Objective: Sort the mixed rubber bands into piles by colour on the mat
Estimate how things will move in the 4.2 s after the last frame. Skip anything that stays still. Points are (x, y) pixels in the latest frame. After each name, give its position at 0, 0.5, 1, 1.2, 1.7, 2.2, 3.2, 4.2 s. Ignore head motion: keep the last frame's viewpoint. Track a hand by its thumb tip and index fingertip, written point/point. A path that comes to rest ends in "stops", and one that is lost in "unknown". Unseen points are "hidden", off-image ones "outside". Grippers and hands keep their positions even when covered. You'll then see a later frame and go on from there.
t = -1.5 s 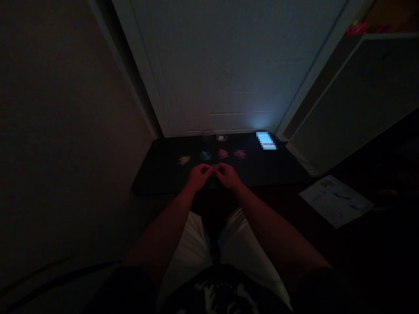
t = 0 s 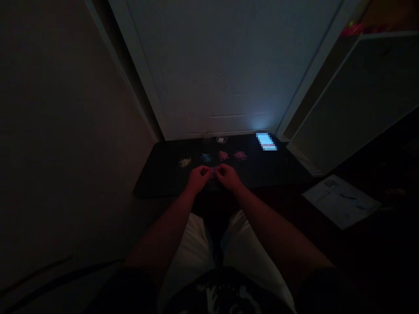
blue rubber band: (214, 170) (213, 171) (213, 171) (213, 171) (214, 171) (213, 171) (213, 171) (204, 158)
left hand: (211, 172)/(211, 171) (211, 171)/(211, 172) (211, 171)/(211, 173) (211, 171)/(211, 174) (211, 172)/(211, 175) (211, 171)/(211, 174) (211, 172)/(211, 175) (202, 159)/(204, 159)
right hand: (217, 173)/(217, 174) (217, 174)/(217, 174) (217, 174)/(217, 174) (217, 173)/(217, 174) (217, 173)/(217, 174) (214, 177)/(213, 171) (216, 171)/(216, 173) (225, 164)/(225, 168)

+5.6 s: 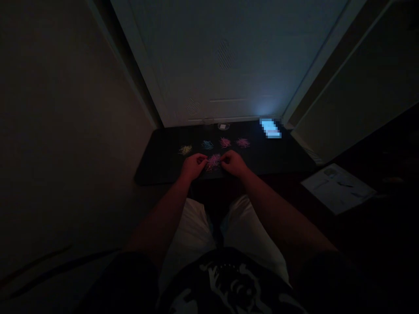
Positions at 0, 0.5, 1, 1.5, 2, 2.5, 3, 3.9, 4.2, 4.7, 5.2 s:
right hand: (223, 163)/(221, 162) (222, 160)/(221, 161) (224, 159)/(223, 159) (223, 161)/(222, 161) (213, 162)/(212, 161) (214, 163)/(213, 161) (217, 161)/(216, 161) stops

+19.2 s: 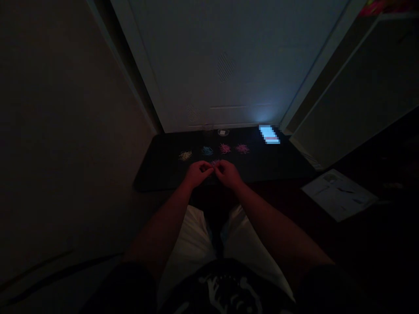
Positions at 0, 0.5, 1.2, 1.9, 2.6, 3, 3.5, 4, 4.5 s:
blue rubber band: (215, 167) (213, 166) (214, 168) (212, 167) (202, 151) hidden hidden hidden hidden
blue rubber band: hidden hidden hidden hidden hidden (208, 161) (204, 148) hidden hidden
left hand: (213, 170)/(212, 168) (212, 170)/(211, 170) (212, 171)/(211, 171) (211, 168)/(210, 169) (201, 152)/(203, 152) (207, 164)/(208, 162) (204, 150)/(203, 148) (209, 163)/(211, 163) (210, 162)/(209, 163)
right hand: (216, 169)/(215, 170) (216, 170)/(216, 171) (216, 172)/(218, 173) (216, 168)/(216, 170) (223, 162)/(220, 165) stops

